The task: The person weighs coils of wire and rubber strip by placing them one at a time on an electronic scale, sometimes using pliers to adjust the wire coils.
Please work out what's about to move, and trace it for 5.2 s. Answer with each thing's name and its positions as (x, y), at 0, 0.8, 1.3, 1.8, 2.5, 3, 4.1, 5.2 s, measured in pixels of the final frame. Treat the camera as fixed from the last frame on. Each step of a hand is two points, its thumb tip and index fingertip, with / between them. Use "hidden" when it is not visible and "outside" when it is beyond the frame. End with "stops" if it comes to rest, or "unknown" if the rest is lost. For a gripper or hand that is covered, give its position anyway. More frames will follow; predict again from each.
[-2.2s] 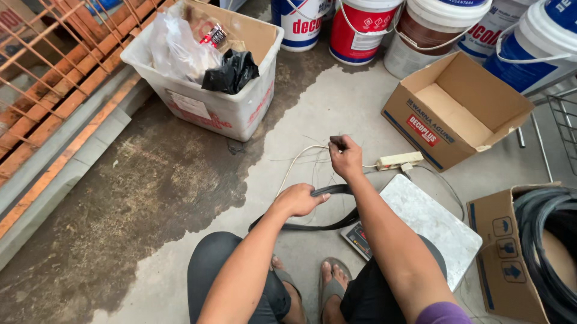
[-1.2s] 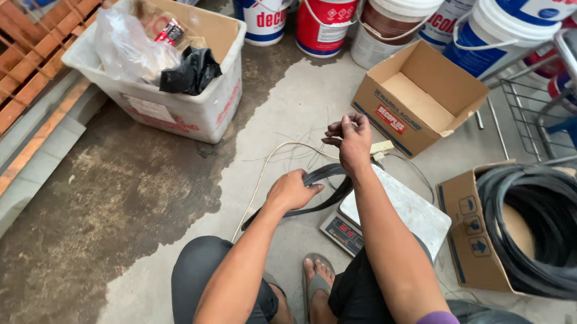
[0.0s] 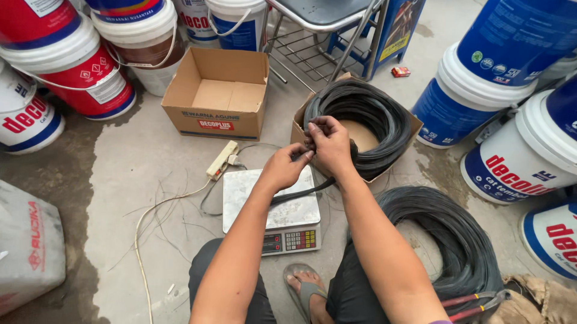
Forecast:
thin black wire coil: (307, 173) (299, 171) (296, 171) (279, 170) (284, 178) (280, 185) (273, 185) (279, 185)
left hand: (312, 152)/(312, 155) (298, 156)/(298, 154) (288, 151)/(287, 151) (268, 147)/(268, 141) (274, 158)/(269, 159) (287, 162)/(282, 160) (279, 152)/(273, 169) (282, 158)/(274, 162)
right hand: (311, 125)/(311, 123) (298, 158)/(301, 156) (300, 162)/(304, 148) (363, 150)/(362, 141) (306, 156)/(307, 153) (294, 160)/(289, 154) (281, 173)/(274, 177) (280, 165)/(274, 169)

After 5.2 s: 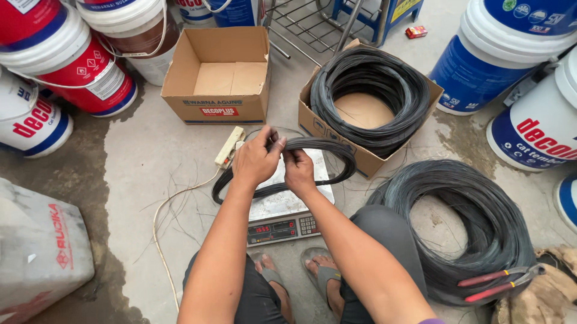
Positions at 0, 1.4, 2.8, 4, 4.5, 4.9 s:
left hand: (283, 141)/(275, 146) (286, 147)/(286, 139) (286, 147)/(282, 142) (278, 147)/(274, 148) (282, 143)/(279, 142) (282, 143)/(276, 138)
right hand: (283, 147)/(277, 152) (288, 141)/(286, 135) (290, 124)/(296, 124) (283, 143)/(281, 131) (287, 151)/(282, 129) (293, 130)/(287, 135)

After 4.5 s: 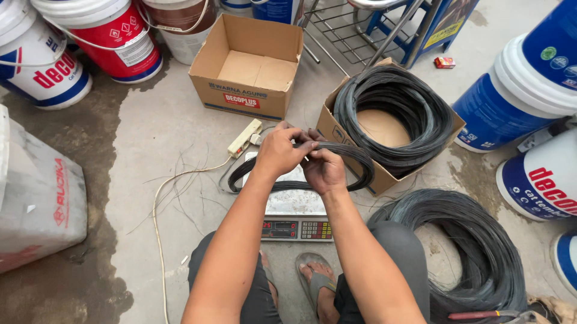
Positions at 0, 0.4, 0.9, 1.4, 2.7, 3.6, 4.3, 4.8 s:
left hand: (313, 145)/(310, 144) (314, 145)/(308, 140) (302, 142)/(304, 138) (310, 160)/(306, 155) (305, 150)/(309, 144) (309, 147)/(307, 141) stops
right hand: (312, 155)/(311, 132) (323, 135)/(318, 138) (303, 156)/(301, 153) (303, 154)/(305, 149) (315, 160)/(316, 157) (311, 140)/(308, 140) (321, 145)/(321, 139) (311, 133)/(308, 130)

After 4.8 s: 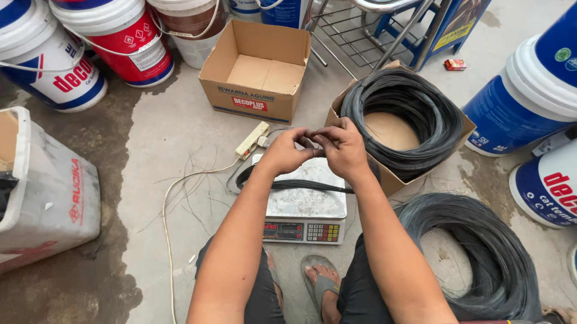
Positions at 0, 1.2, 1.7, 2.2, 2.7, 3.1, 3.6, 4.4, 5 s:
left hand: (316, 151)/(316, 141) (308, 149)/(309, 143) (314, 155)/(310, 147) (313, 148)/(317, 142) (319, 148)/(322, 146) (314, 154)/(314, 152) (317, 159)/(320, 147) (317, 162)/(322, 149) (314, 157)/(314, 151)
right hand: (318, 136)/(315, 133) (315, 167)/(312, 165) (315, 142)/(317, 144) (309, 183)/(313, 187) (329, 156)/(332, 157) (312, 158)/(313, 161) (318, 135)/(320, 133) (325, 152)/(328, 149) (315, 159)/(318, 165)

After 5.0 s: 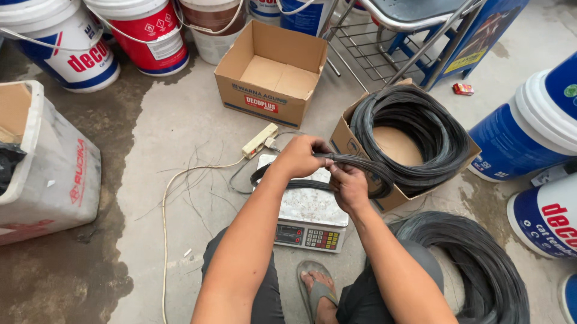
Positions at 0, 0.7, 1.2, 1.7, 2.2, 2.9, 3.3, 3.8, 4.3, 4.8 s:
thin black wire coil: (321, 174) (326, 173) (324, 172) (326, 169) (325, 171) (329, 172) (331, 171) (332, 169) (325, 168) (331, 170)
left hand: (331, 161)/(331, 155) (334, 159)/(336, 152) (339, 157)/(344, 154) (331, 150)/(334, 145) (326, 153)/(327, 150) (324, 149)/(325, 146) (324, 152)/(325, 147) (318, 147)/(313, 141) (314, 147)/(310, 142) (319, 149)/(315, 145)
right hand: (329, 163)/(332, 169) (328, 152)/(337, 147) (344, 156)/(345, 153) (340, 157)/(341, 160) (318, 160)/(320, 162) (328, 150)/(325, 159) (327, 146)/(326, 152) (332, 141)/(330, 143) (327, 138)/(325, 139) (326, 144)/(326, 140)

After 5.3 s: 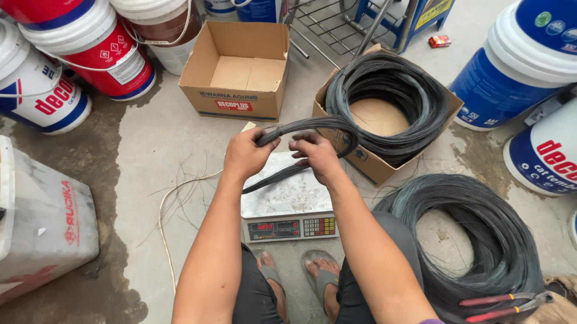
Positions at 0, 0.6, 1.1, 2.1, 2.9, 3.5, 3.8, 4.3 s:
thin black wire coil: (296, 151) (313, 119) (293, 108) (328, 78) (361, 56) (429, 52) (422, 55) (407, 68)
left hand: (277, 143)/(270, 146) (243, 122)/(240, 128) (243, 145)/(227, 142) (259, 158)/(251, 133) (277, 131)/(271, 110) (330, 126)/(313, 94) (344, 110)/(327, 89) (355, 94)/(337, 84)
right hand: (288, 143)/(294, 140) (309, 153)/(313, 163) (349, 142)/(355, 142) (416, 136)/(415, 116) (433, 135)/(441, 123) (478, 133)/(493, 126) (477, 119)/(480, 119) (447, 110)/(449, 111)

